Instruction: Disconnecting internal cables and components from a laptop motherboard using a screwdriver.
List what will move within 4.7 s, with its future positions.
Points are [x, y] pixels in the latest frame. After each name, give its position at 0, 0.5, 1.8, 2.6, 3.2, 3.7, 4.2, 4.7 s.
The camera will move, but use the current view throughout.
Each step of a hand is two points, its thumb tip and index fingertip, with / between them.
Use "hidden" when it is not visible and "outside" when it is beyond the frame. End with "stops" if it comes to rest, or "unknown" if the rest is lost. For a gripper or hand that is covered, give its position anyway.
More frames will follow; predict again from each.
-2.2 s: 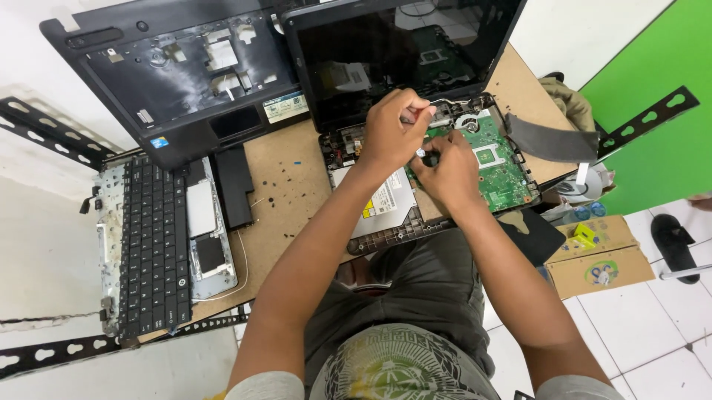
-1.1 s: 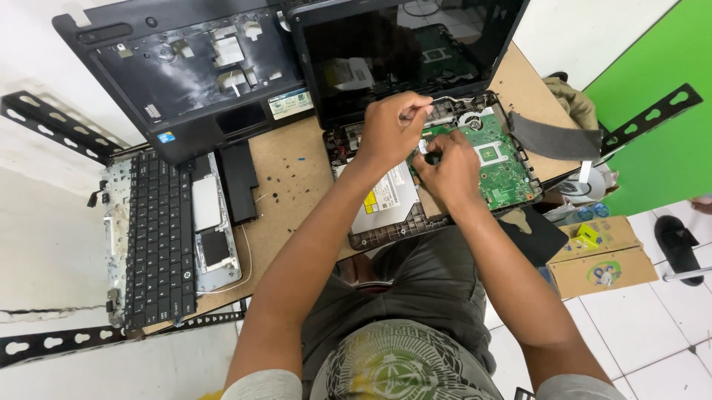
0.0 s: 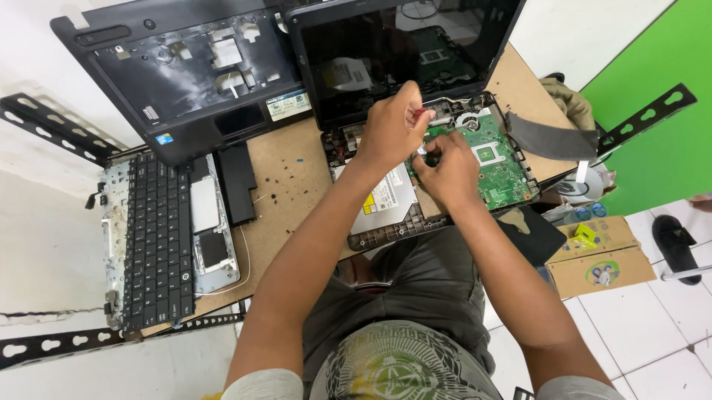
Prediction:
left hand: [431, 114]/[418, 110] [428, 117]/[432, 106] [429, 115]/[432, 104] [426, 116]/[427, 105] [426, 113]/[428, 103] [425, 112]/[428, 103] [427, 111]/[432, 104] [420, 110]/[415, 114]

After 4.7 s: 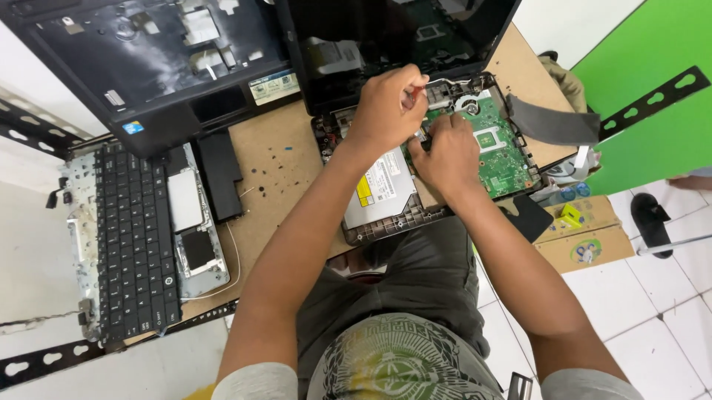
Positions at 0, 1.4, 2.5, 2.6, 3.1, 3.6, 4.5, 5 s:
red-handled screwdriver: [416, 92] [421, 79] [417, 85] [419, 87] [427, 86] [427, 88] [426, 75] [420, 64]
left hand: [421, 95]/[416, 100] [439, 83]/[426, 91] [425, 87]/[405, 83] [427, 87]/[411, 86] [439, 93]/[442, 87] [437, 92]/[426, 87] [430, 82]/[446, 74] [425, 71]/[441, 59]

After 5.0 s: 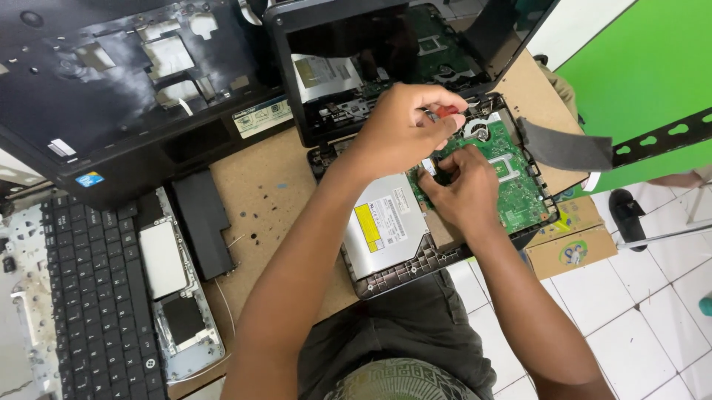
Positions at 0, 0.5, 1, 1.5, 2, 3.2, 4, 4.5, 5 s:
red-handled screwdriver: [444, 113] [442, 109] [443, 111] [445, 112] [443, 116] [439, 112] [448, 116] [440, 103] [435, 102]
small silver-white laptop component: [428, 167] [430, 165] [428, 163] [431, 162] [431, 161] [450, 152] [467, 140] [430, 162] [432, 164]
left hand: [451, 123]/[468, 107] [451, 119]/[465, 103] [449, 123]/[464, 104] [448, 123]/[466, 105] [448, 124]/[464, 107] [446, 120]/[459, 106] [454, 125]/[471, 112] [444, 111]/[462, 101] [440, 108]/[456, 97]
right hand: [426, 173]/[444, 170] [426, 170]/[444, 168] [422, 170]/[430, 170] [425, 168]/[436, 174] [428, 167]/[440, 170] [448, 163]/[449, 138] [471, 149]/[472, 129] [431, 172]/[431, 149] [427, 171]/[422, 150]

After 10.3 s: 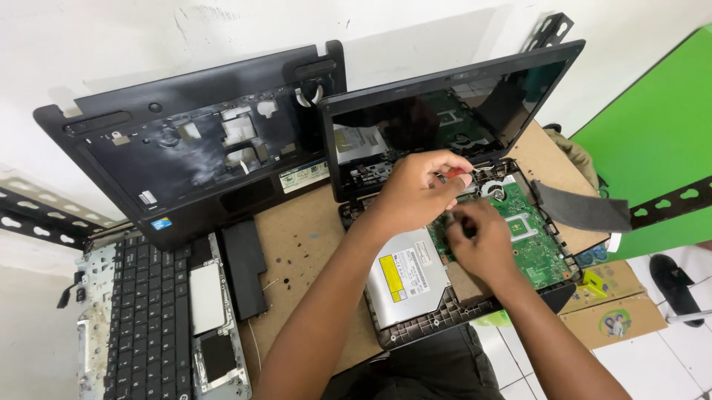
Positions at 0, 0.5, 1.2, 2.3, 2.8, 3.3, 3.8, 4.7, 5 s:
right hand: [451, 223]/[446, 214] [461, 216]/[462, 203] [455, 224]/[455, 224] [446, 230]/[452, 227] [444, 228]/[455, 216] [442, 230]/[454, 219] [440, 233]/[450, 223] [440, 231]/[446, 219] [442, 228]/[445, 216]

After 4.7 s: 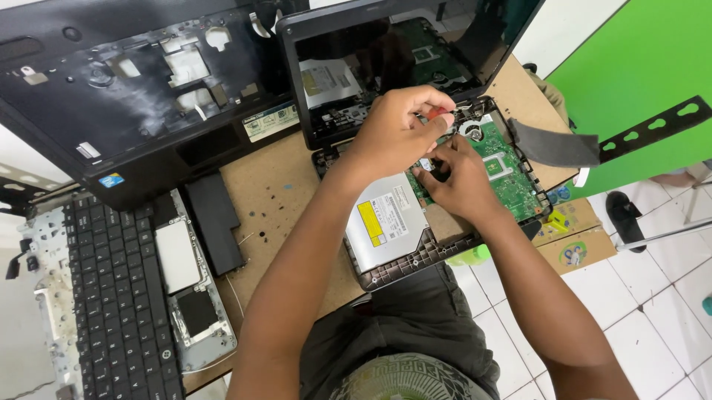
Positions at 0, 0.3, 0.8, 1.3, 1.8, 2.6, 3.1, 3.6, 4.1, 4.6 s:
red-handled screwdriver: [435, 113] [434, 114] [434, 118] [436, 117] [440, 120] [449, 119] [450, 117] [451, 119] [451, 119] [437, 104]
left hand: [441, 122]/[456, 106] [440, 121]/[457, 106] [442, 125]/[458, 109] [442, 123]/[459, 107] [447, 129]/[464, 113] [455, 128]/[476, 113] [458, 125]/[474, 112] [456, 128]/[475, 115] [458, 127]/[474, 113] [446, 114]/[462, 99]
right hand: [418, 173]/[425, 159] [420, 170]/[423, 157] [416, 172]/[425, 158] [413, 176]/[429, 167] [414, 173]/[430, 164] [419, 171]/[435, 174] [423, 171]/[432, 175] [423, 166]/[433, 175] [424, 169]/[431, 168] [418, 169]/[434, 158]

